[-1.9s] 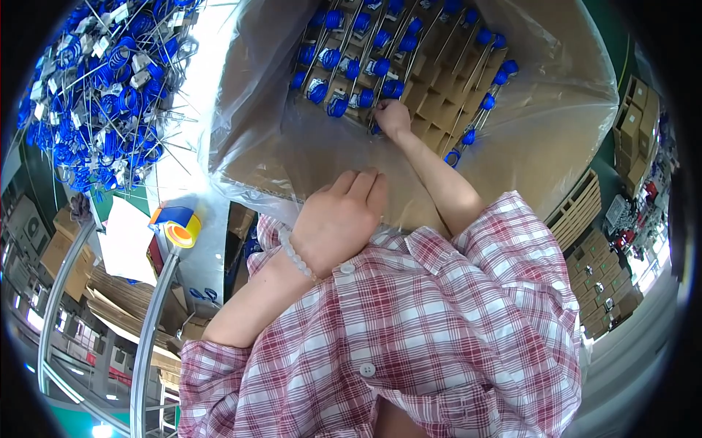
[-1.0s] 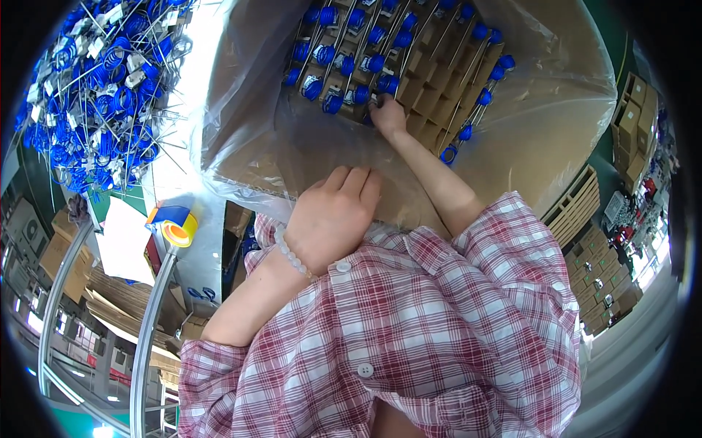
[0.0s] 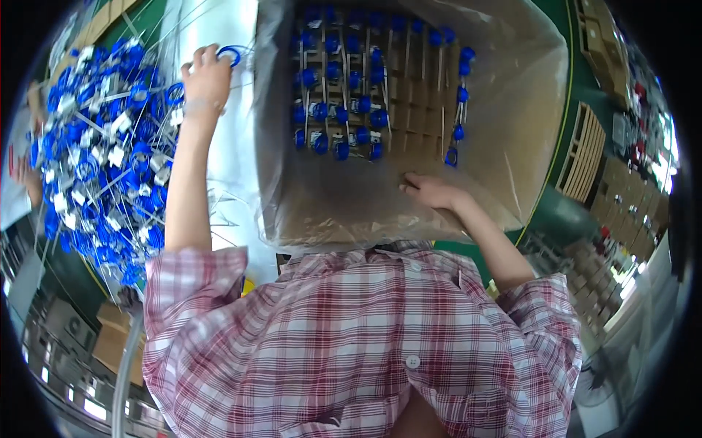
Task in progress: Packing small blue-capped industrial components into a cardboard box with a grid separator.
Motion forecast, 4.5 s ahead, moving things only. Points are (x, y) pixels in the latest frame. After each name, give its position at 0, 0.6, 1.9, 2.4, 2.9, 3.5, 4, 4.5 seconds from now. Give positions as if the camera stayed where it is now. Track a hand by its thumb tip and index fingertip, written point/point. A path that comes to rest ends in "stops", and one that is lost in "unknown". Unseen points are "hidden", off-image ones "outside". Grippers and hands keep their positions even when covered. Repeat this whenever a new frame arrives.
blue coiled component with metal probe: (228, 57) (467, 99) (400, 37) (396, 38) (411, 48) (411, 48) (411, 48) (400, 35)
left hand: (222, 71)/(224, 62) (397, 108)/(389, 60) (391, 35)/(375, 44) (380, 53)/(376, 53) (396, 79)/(387, 79) (393, 100)/(387, 95) (398, 100)/(391, 96) (398, 46)/(383, 43)
right hand: (402, 186)/(408, 180) (505, 87)/(499, 72) (560, 119)/(566, 109) (558, 119)/(565, 109) (556, 119)/(563, 110) (552, 113)/(557, 105) stops

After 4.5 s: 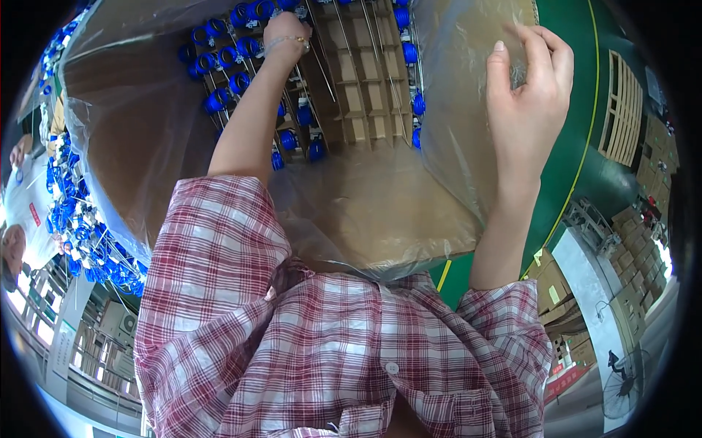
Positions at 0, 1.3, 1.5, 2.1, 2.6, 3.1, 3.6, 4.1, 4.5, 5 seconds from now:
blue coiled component with metal probe: (294, 13) (301, 37) stops
blue coiled component with metal probe: hidden hidden hidden (134, 109) (155, 100) (91, 241) (91, 276) (312, 78) (317, 62) (312, 62)
left hand: (307, 24)/(292, 27) (332, 151)/(326, 142) (147, 304)/(146, 271) (159, 141)/(148, 133) (155, 97)/(147, 95) (94, 240)/(91, 233) (82, 274)/(71, 259) (284, 76)/(303, 75) (295, 62)/(312, 62) (298, 69)/(309, 59)
right hand: (501, 43)/(508, 24) (527, 56)/(533, 47) (553, 72)/(557, 66) (555, 154)/(587, 145) (556, 212)/(583, 202) (524, 138)/(553, 131) (498, 150)/(504, 144) (516, 157)/(519, 152) (517, 148)/(523, 145) (523, 153)/(530, 152)

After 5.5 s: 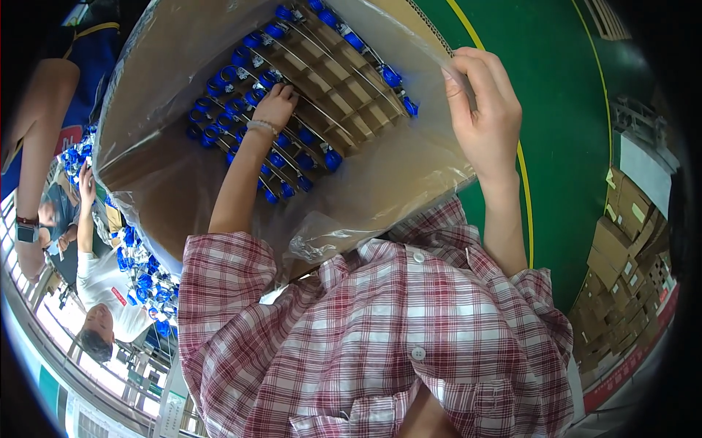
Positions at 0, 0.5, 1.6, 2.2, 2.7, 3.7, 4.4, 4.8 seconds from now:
blue coiled component with metal probe: hidden hidden hidden hidden (175, 215) (156, 357) (290, 147) (318, 134)
left hand: (289, 105)/(297, 93) (289, 99)/(280, 89) (297, 108)/(286, 89) (318, 170)/(310, 157) (188, 248)/(187, 241) (154, 345)/(152, 342) (294, 138)/(285, 132) (325, 130)/(314, 126)
right hand: (451, 74)/(455, 67) (457, 78)/(463, 71) (461, 85)/(466, 82) (476, 83)/(480, 81) (494, 64)/(526, 38) (535, 81)/(543, 68) (316, 89)/(297, 83) (321, 99)/(301, 101)

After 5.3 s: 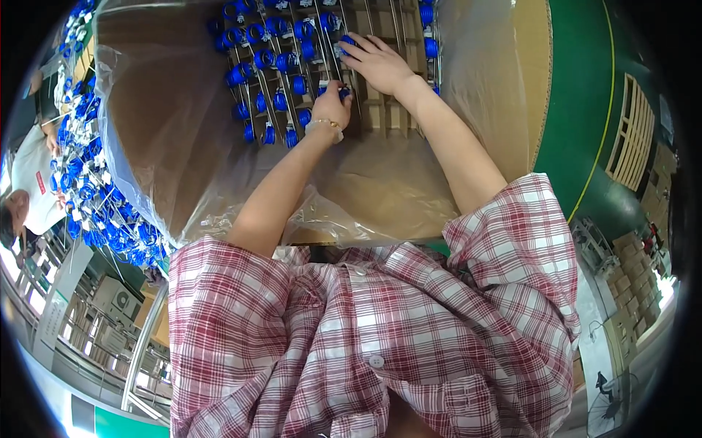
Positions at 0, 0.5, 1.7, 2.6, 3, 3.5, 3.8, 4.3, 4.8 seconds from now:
left hand: (347, 96)/(339, 84) (351, 95)/(340, 90) (331, 98)/(329, 89) (313, 59)/(318, 41) (319, 50)/(312, 47) (320, 45)/(323, 43) (324, 40)/(330, 37) (326, 36)/(327, 33) (330, 42)/(319, 35)
right hand: (366, 65)/(345, 54) (348, 57)/(322, 38) (352, 100)/(356, 93) (358, 99)/(359, 93) (364, 62)/(358, 47) (360, 53)/(354, 37) (349, 59)/(348, 34) (354, 61)/(347, 42) (345, 52)/(331, 26)

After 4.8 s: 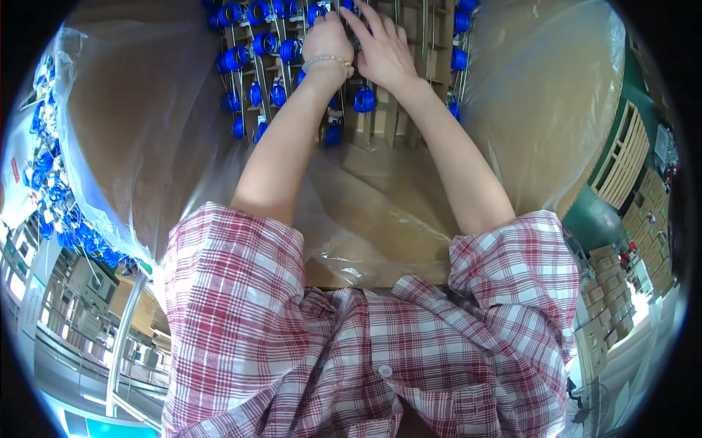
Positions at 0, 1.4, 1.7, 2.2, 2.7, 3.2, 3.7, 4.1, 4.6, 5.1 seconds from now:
blue coiled component with metal probe: (364, 100) (358, 102) (354, 97) (366, 99) (361, 105) (314, 122) (349, 213) (368, 98) stops
blue coiled component with metal probe: hidden hidden hidden (96, 109) (169, 48) (23, 251) (153, 187) (327, 110) (357, 129) (359, 135)
left hand: (345, 32)/(332, 22) (285, 140)/(277, 121) (156, 250)/(152, 234) (121, 172)/(119, 161) (162, 45)/(161, 41) (24, 231)/(25, 228) (185, 163)/(161, 146) (335, 105)/(322, 116) (365, 132)/(350, 133) (361, 139)/(349, 143)
right hand: (362, 47)/(351, 15) (366, 106)/(364, 84) (367, 108)/(357, 89) (389, 117)/(370, 80) (364, 126)/(374, 110) (323, 124)/(327, 101) (378, 29)/(381, 14) (388, 103)/(388, 107) (373, 90)/(369, 80) (367, 98)/(359, 73)

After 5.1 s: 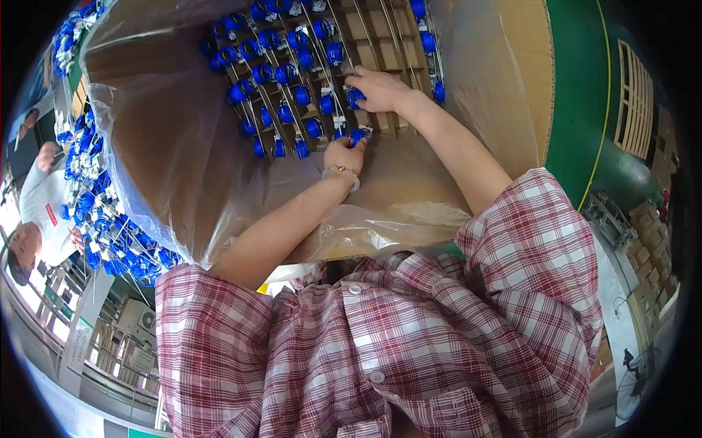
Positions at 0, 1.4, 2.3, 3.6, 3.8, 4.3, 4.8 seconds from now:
blue coiled component with metal probe: hidden hidden hidden hidden hidden (99, 171) (168, 96)
left hand: (365, 140)/(356, 147) (371, 139)/(363, 143) (369, 133)/(361, 140) (367, 143)/(361, 135) (369, 151)/(365, 144) (162, 218)/(168, 207) (166, 95)/(156, 95)
right hand: (361, 103)/(348, 83) (353, 74)/(337, 64) (354, 85)/(338, 75) (350, 77)/(325, 60) (350, 73)/(324, 55) (354, 76)/(323, 60) (363, 145)/(361, 121)

